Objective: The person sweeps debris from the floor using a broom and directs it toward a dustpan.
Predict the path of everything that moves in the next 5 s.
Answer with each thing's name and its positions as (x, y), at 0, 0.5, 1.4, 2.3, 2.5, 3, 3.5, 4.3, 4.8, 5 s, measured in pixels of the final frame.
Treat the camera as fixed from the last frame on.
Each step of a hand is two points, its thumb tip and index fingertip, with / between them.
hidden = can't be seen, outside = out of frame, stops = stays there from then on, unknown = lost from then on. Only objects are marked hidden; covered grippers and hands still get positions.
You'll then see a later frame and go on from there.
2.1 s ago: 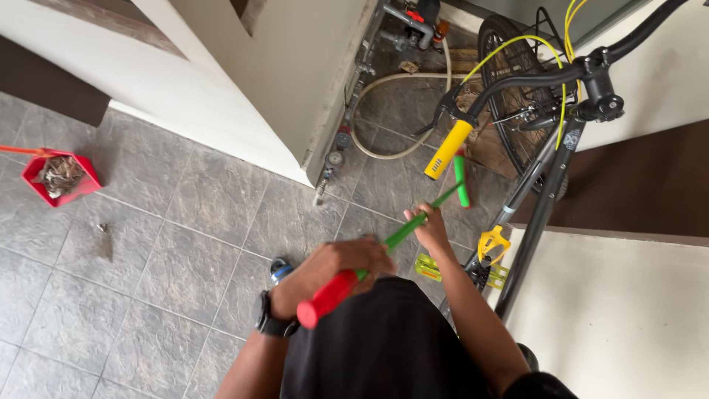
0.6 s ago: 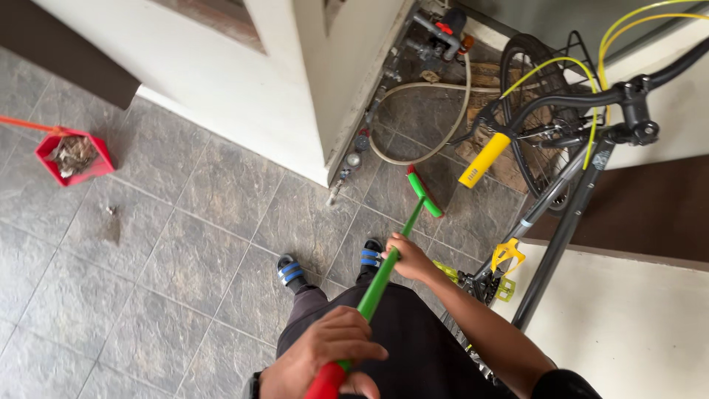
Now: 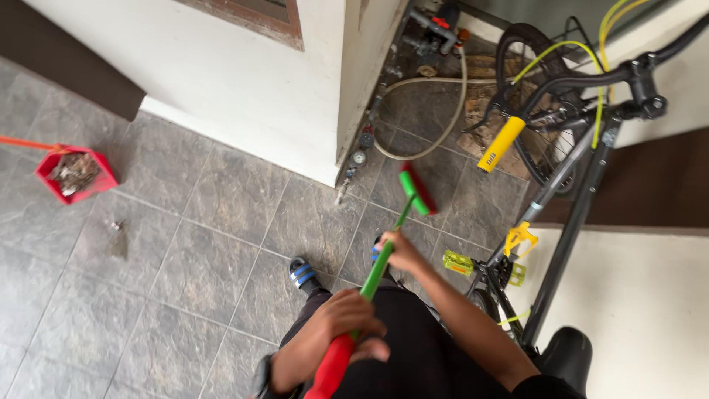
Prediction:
green broom with red grip and bristles: (380, 264) (394, 255) (358, 278) (376, 330) (327, 362) (325, 334) (255, 375) outside outside outside
left hand: (386, 364)/(379, 336) (374, 324)/(371, 315) (355, 366)/(344, 359) outside outside outside outside outside outside outside
right hand: (374, 247)/(381, 246) (398, 235)/(408, 226) (360, 255)/(367, 248) (377, 300)/(385, 294) (328, 334)/(340, 329) (339, 295)/(349, 290) (267, 333)/(279, 332) (280, 356)/(291, 351) (203, 378)/(218, 369) (270, 365)/(283, 358)

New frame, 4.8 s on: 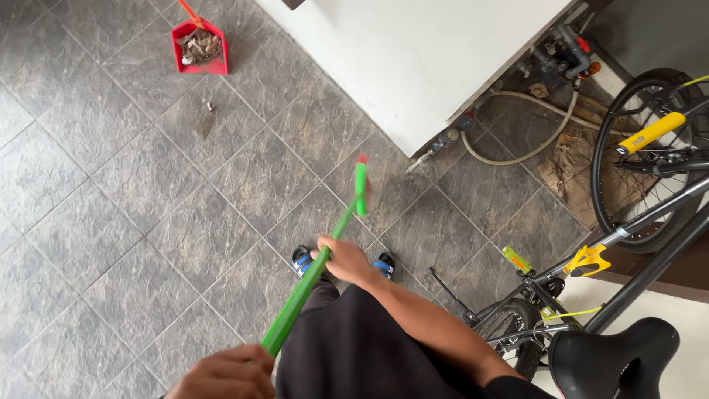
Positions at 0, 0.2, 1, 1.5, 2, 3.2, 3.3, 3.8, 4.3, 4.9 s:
green broom with red grip and bristles: (314, 272) (356, 285) (318, 262) (404, 250) (356, 250) (401, 254) (388, 250) (426, 257) (433, 269) (452, 244)
left hand: outside/(283, 398) (312, 364)/(308, 363) (338, 368)/(339, 359) (367, 288)/(370, 282) (359, 319)/(357, 309) (386, 290)/(385, 288) (368, 312)/(368, 310) (404, 333)/(404, 318) (447, 347)/(437, 337) (436, 303)/(437, 297)
right hand: (313, 255)/(325, 254) (362, 273)/(373, 272) (308, 243)/(314, 241) (412, 243)/(412, 243) (349, 239)/(357, 240) (395, 245)/(400, 250) (379, 239)/(385, 244) (418, 253)/(421, 249) (416, 260)/(426, 256) (441, 236)/(449, 239)

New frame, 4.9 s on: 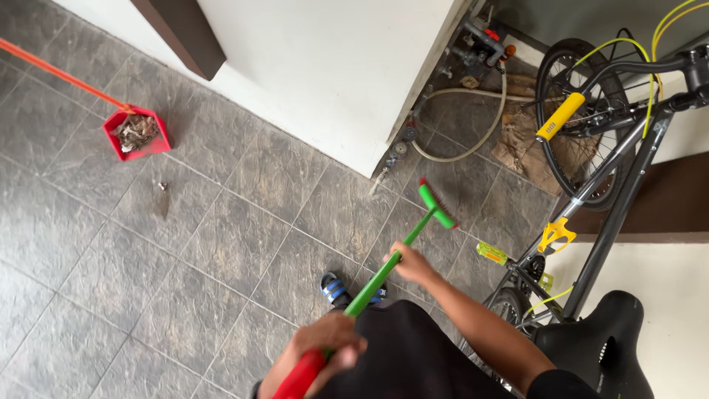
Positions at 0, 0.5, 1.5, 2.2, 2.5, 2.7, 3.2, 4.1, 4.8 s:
green broom with red grip and bristles: (383, 273) (375, 258) (496, 162) (497, 148) (510, 138) (512, 125) (504, 140) (548, 154) (546, 171)
left hand: (353, 362)/(355, 353) (372, 357)/(375, 334) (548, 209)/(549, 201) (541, 163)/(536, 160) (546, 164)/(548, 157) (532, 145)/(529, 141) (523, 170)/(518, 161) (597, 196)/(594, 185) (671, 219)/(657, 203)
right hand: (384, 258)/(393, 258) (368, 250)/(379, 251) (468, 163)/(477, 164) (472, 146)/(481, 147) (483, 134)/(490, 136) (493, 124)/(499, 113) (490, 146)/(489, 140) (523, 146)/(525, 138) (505, 177)/(506, 176)

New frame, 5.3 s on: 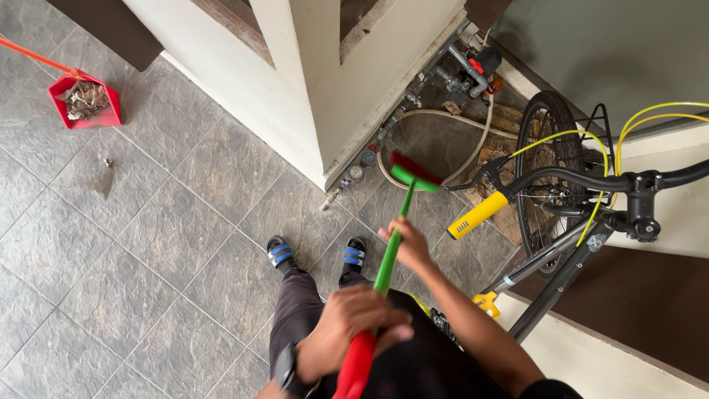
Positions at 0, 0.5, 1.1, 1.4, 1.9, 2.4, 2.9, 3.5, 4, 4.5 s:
green broom with red grip and bristles: (391, 253) (405, 258) (326, 275) (326, 267) (347, 241) (322, 277) (367, 285) (381, 278) (377, 270) (377, 268)
left hand: (407, 340)/(402, 323) outside/(403, 377) (267, 344)/(286, 326) (267, 337)/(285, 323) (290, 343)/(304, 330) outside/(281, 389) (331, 350)/(347, 341) (349, 348)/(366, 341) (341, 344)/(361, 337) (336, 330)/(357, 322)
right hand: (378, 231)/(392, 237) (398, 230)/(408, 233) (342, 250)/(352, 256) (347, 242)/(355, 247) (365, 209)/(376, 210) (337, 249)/(349, 256) (370, 267)/(380, 272) (385, 260)/(394, 263) (383, 251)/(392, 256) (385, 251)/(393, 256)

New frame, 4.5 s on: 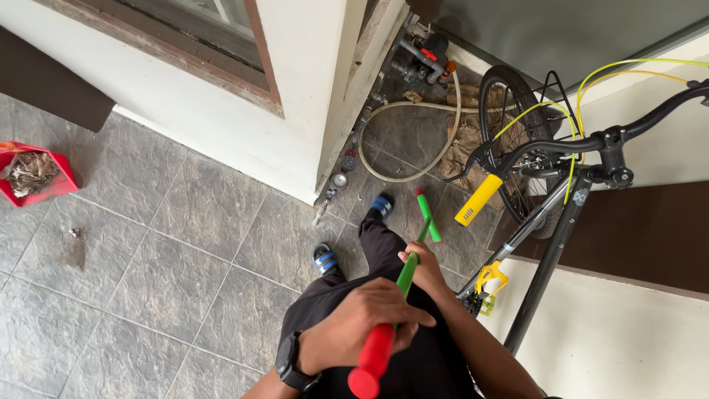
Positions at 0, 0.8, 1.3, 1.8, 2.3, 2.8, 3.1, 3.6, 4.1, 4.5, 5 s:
green broom with red grip and bristles: (408, 272) (416, 245) (429, 227) (394, 229) (386, 267) (357, 303) (382, 269) (362, 291) (338, 289) (282, 322) (265, 323)
left hand: (408, 338)/(428, 324) (419, 296)/(437, 281) (437, 249)/(458, 233) (396, 275)/(414, 261) (375, 358)/(393, 339) outside (387, 371)/(396, 355) outside/(392, 396) (325, 389)/(338, 370) outside outside
right hand: (399, 254)/(408, 257) (409, 234)/(417, 235) (418, 227)/(425, 232) (387, 217)/(393, 220) (381, 253)/(390, 255) (343, 284)/(355, 285) (377, 244)/(386, 245) (358, 274)/(367, 272) (341, 262)/(348, 262) (297, 294)/(306, 294) (285, 295)/(292, 293)

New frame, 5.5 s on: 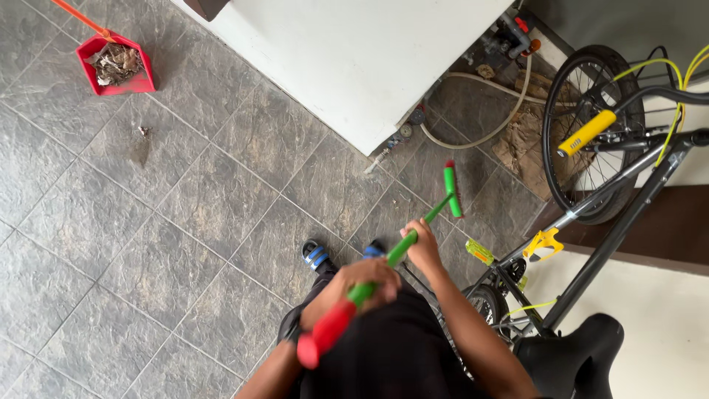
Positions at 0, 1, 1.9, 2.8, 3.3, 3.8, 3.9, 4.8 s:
green broom with red grip and bristles: (400, 249) (394, 287) (296, 343) (250, 354) (309, 337) (256, 363) (268, 338) (277, 282)
left hand: (392, 298)/(391, 289) (385, 340)/(388, 328) outside outside outside outside outside (260, 340)/(266, 341)
right hand: (400, 231)/(407, 228) (398, 258)/(403, 261) (294, 307)/(304, 304) (251, 319)/(261, 313) (317, 304)/(327, 299) (265, 322)/(273, 313) (278, 299)/(281, 285) (292, 255)/(280, 237)

